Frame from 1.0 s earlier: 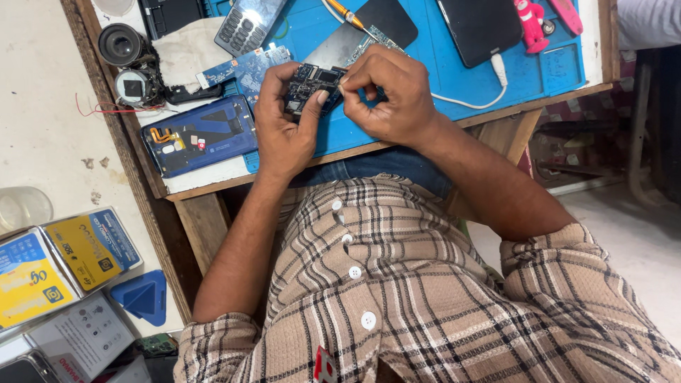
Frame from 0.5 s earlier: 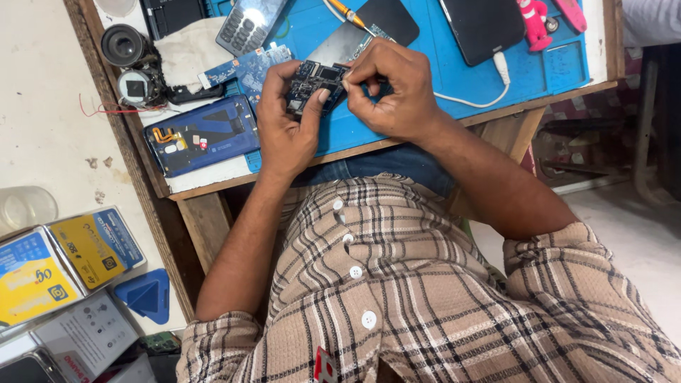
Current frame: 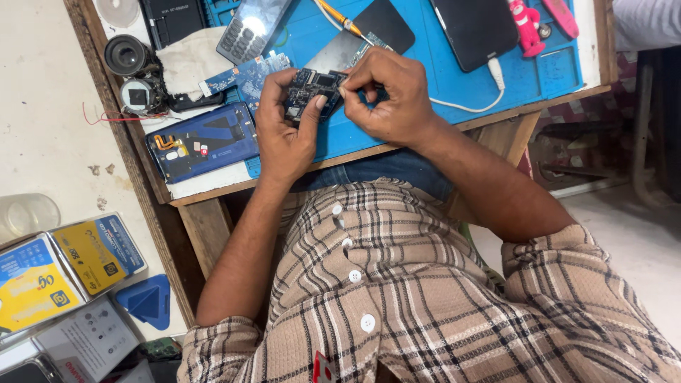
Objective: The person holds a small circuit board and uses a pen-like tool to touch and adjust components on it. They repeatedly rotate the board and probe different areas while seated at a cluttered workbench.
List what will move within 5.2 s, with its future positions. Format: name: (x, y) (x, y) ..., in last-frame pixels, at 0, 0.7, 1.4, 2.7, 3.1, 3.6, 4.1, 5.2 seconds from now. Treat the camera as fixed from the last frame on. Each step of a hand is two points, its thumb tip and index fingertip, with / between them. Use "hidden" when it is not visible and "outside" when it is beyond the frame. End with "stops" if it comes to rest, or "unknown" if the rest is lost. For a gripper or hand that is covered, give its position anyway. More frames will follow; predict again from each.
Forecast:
dark blue phone circuit board: (314, 94) (313, 88) (298, 90) (284, 84) (275, 83) (288, 75) (282, 85) (308, 89)
small teal circuit board: (371, 47) (368, 59) (365, 69) (362, 64) (345, 70) (349, 65) (365, 79) (391, 48)
left hand: (322, 100)/(304, 82) (323, 93)/(302, 69) (315, 98)/(288, 60) (292, 87)/(266, 52) (284, 87)/(256, 53) (285, 74)/(259, 38) (292, 96)/(257, 68) (317, 100)/(286, 72)
right hand: (344, 92)/(353, 88) (348, 90)/(357, 79) (382, 42)/(392, 25) (371, 41)/(363, 31) (358, 49)/(348, 38) (357, 40)/(352, 11) (383, 71)/(380, 47) (378, 70)/(381, 48)

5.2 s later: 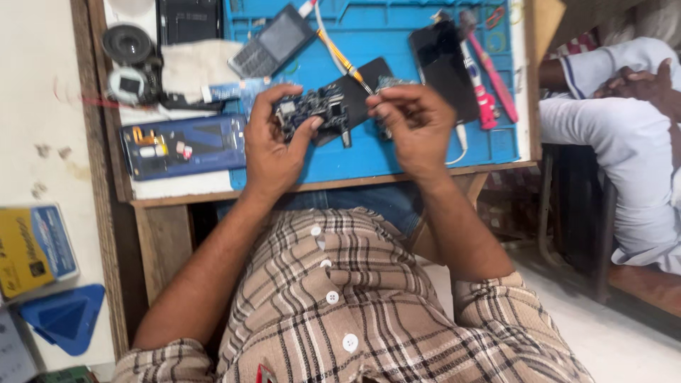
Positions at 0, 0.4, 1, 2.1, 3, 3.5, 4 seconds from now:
left hand: (315, 122)/(294, 91) (319, 126)/(300, 98) (322, 127)/(306, 101) stops
right hand: (375, 108)/(382, 91) (349, 107)/(352, 103) (348, 117)/(352, 112) (353, 123)/(356, 117) (361, 128)/(346, 122) (363, 132)/(345, 122) (361, 120)/(355, 120)

